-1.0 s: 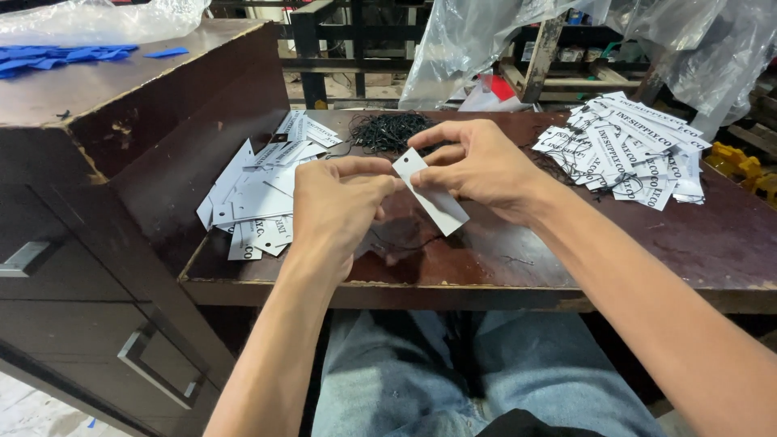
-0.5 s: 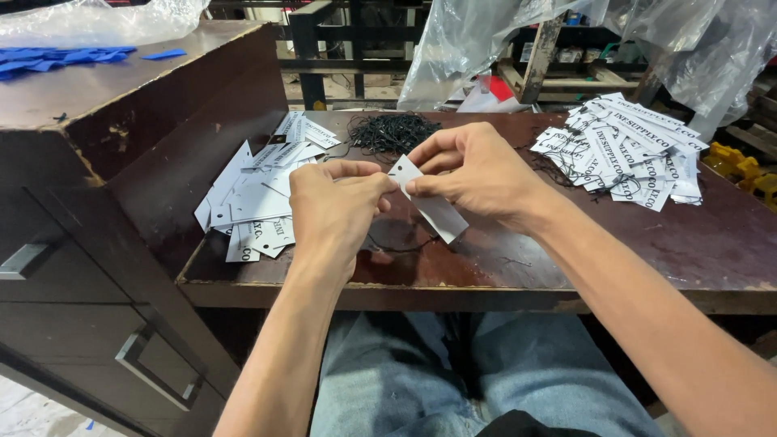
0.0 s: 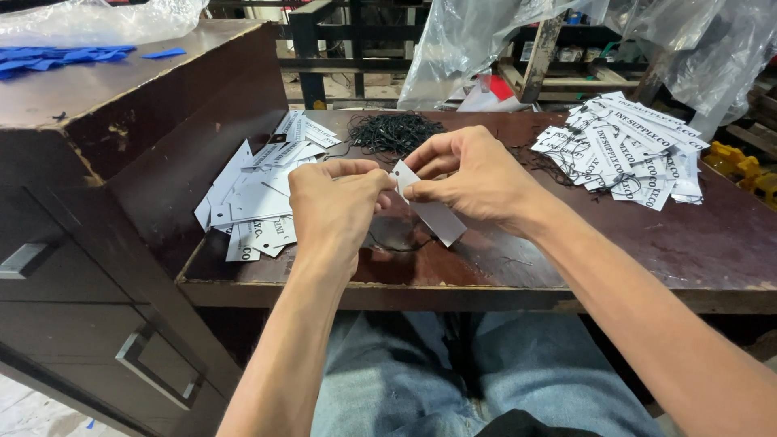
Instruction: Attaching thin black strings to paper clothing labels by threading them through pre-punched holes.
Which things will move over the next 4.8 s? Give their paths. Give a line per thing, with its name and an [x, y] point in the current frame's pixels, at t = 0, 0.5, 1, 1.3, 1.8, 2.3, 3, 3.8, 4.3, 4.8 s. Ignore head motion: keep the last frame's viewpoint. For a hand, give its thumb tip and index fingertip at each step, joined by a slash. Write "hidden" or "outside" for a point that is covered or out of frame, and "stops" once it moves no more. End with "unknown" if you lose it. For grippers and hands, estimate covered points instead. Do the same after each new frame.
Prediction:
white printed paper label: [429, 204] [429, 207] [410, 188] [415, 185] [424, 181] [431, 185] [432, 183] [447, 182] [463, 176] [501, 141]
thin black string: [384, 246] [383, 246] [379, 235] [366, 234] [374, 245] [379, 246] [391, 187] [371, 182] [374, 182] [470, 162]
left hand: [383, 181]/[376, 171] [389, 192]/[383, 181] [391, 189]/[388, 178] [383, 177]/[387, 169] [374, 188]/[372, 158] [388, 182]/[383, 168] [355, 163]/[360, 165] [313, 165]/[315, 163] [300, 171]/[300, 169] [329, 197]/[328, 198]
right hand: [403, 203]/[394, 178] [403, 203]/[393, 180] [401, 201]/[382, 187] [398, 199]/[378, 188] [441, 181]/[449, 170] [453, 187]/[452, 175] [467, 183]/[467, 173] [478, 183]/[480, 173] [494, 176]/[497, 166] [535, 151]/[534, 139]

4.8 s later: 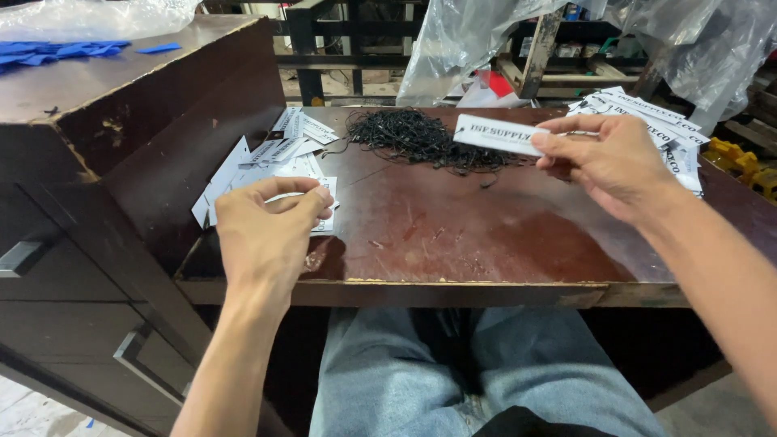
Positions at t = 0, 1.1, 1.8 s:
pile of black strings: [413, 136] [405, 136] [373, 135]
left hand: [329, 192]/[328, 194] [328, 211]/[330, 206] [328, 209]/[333, 204]
right hand: [536, 146]/[535, 134] [457, 149]/[471, 127] [380, 141]/[396, 127]

